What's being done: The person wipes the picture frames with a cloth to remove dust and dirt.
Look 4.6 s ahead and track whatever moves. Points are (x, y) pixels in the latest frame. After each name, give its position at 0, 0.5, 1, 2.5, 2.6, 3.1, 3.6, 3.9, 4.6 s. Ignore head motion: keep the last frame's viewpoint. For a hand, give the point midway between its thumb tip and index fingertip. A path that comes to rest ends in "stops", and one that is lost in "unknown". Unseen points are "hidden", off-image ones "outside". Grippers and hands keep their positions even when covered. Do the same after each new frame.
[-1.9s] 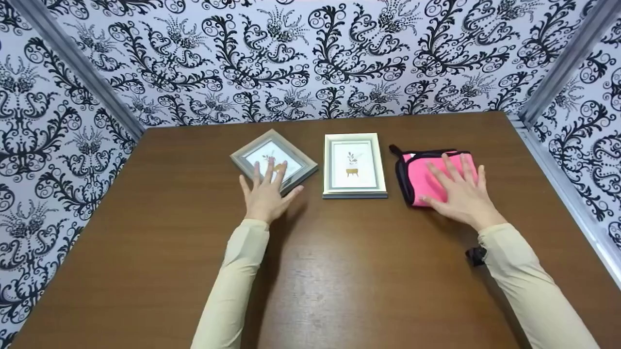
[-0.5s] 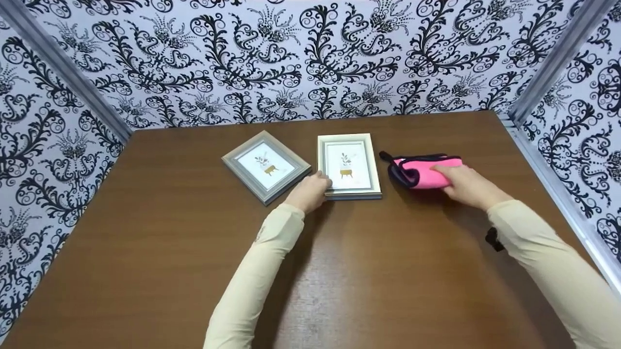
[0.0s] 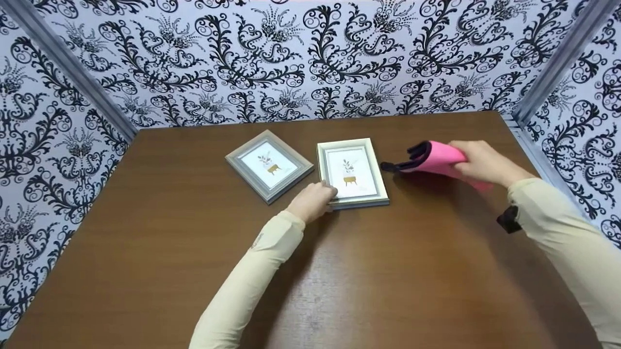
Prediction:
cream picture frame: (351, 173) (356, 186) (364, 201) (378, 225) stops
pink cloth with black trim: (439, 160) (438, 147) (415, 140) (363, 174) (356, 175) (365, 175) (394, 172) (388, 173) (351, 178)
left hand: (335, 208) (338, 224) (343, 237) (355, 262) stops
right hand: (452, 163) (449, 144) (426, 138) (357, 184) (350, 185) (367, 186) (392, 186) (379, 186) (348, 188)

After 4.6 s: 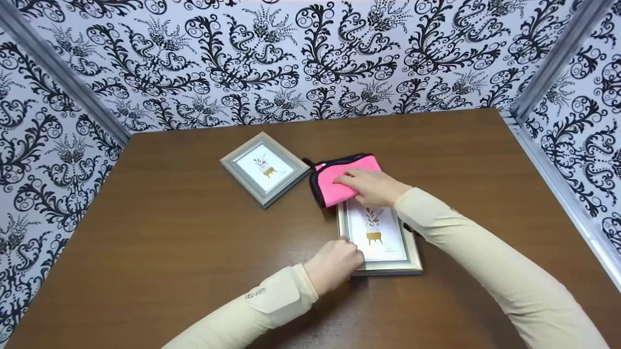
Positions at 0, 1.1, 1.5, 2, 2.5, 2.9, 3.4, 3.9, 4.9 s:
pink cloth with black trim: (348, 180) (386, 180) (349, 190) (360, 189) (400, 190) (374, 188) (356, 191) (394, 188) (413, 197)
right hand: (345, 191) (375, 196) (345, 204) (364, 202) (396, 203) (368, 207) (359, 206) (394, 199) (404, 197)

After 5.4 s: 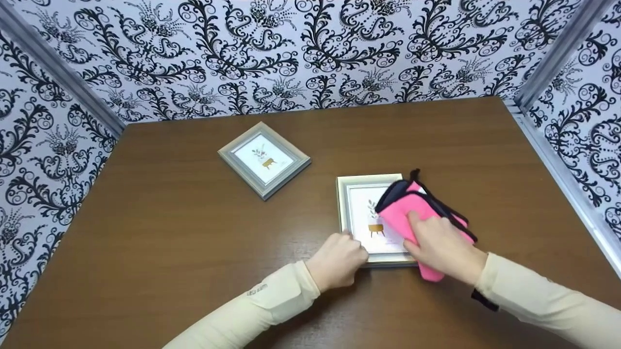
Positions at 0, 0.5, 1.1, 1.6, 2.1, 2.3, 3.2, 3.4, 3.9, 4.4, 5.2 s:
pink cloth with black trim: (425, 225) (424, 224) (408, 176) (417, 207) (417, 235) (418, 235) (398, 175) (401, 186) (414, 227) (411, 217) (396, 178)
right hand: (410, 235) (407, 218) (399, 169) (410, 211) (421, 257) (422, 255) (399, 188) (403, 202) (421, 247) (413, 232) (400, 192)

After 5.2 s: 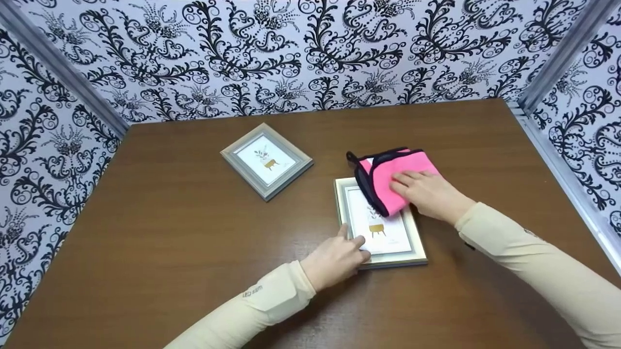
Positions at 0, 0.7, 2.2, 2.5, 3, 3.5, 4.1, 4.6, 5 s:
pink cloth with black trim: (399, 180) (416, 229) (372, 189) (362, 194) (397, 187) (390, 199) (364, 206) (406, 204) (385, 207)
right hand: (402, 194) (431, 252) (363, 205) (359, 210) (392, 205) (378, 217) (361, 225) (401, 225) (376, 230)

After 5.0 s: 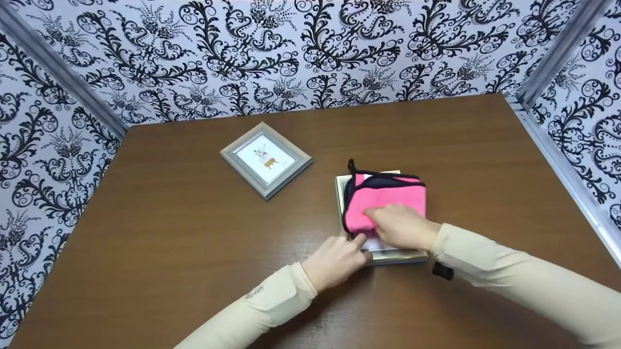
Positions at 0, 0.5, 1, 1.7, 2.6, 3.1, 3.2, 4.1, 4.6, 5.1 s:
pink cloth with black trim: (384, 204) (360, 212) (401, 210) (404, 214) (371, 213) (376, 221) (390, 221) (374, 227) (416, 223) (386, 232)
left hand: (361, 258) (362, 260) (359, 260) (342, 189) (342, 180) (347, 181) stops
right hand: (376, 226) (356, 229) (402, 238) (403, 238) (364, 232) (378, 245) (390, 245) (371, 247) (417, 249) (383, 255)

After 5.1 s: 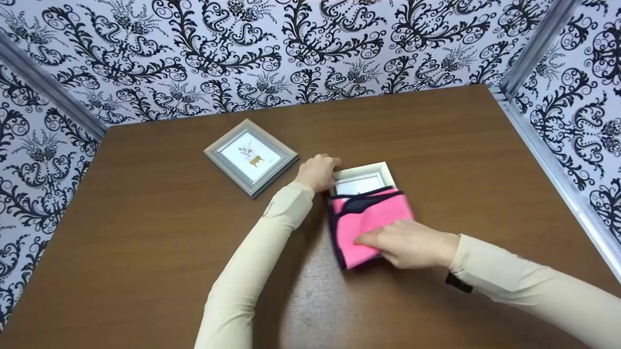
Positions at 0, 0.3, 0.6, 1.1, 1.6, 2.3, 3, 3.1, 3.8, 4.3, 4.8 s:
pink cloth with black trim: (373, 227) (359, 233) (387, 230) (399, 228) (364, 237) (406, 230) (356, 259) (347, 270) (379, 265) (409, 256) (352, 270)
right hand: (370, 250) (365, 254) (394, 251) (399, 249) (373, 260) (409, 252) (364, 285) (357, 296) (394, 281) (423, 272) (366, 289)

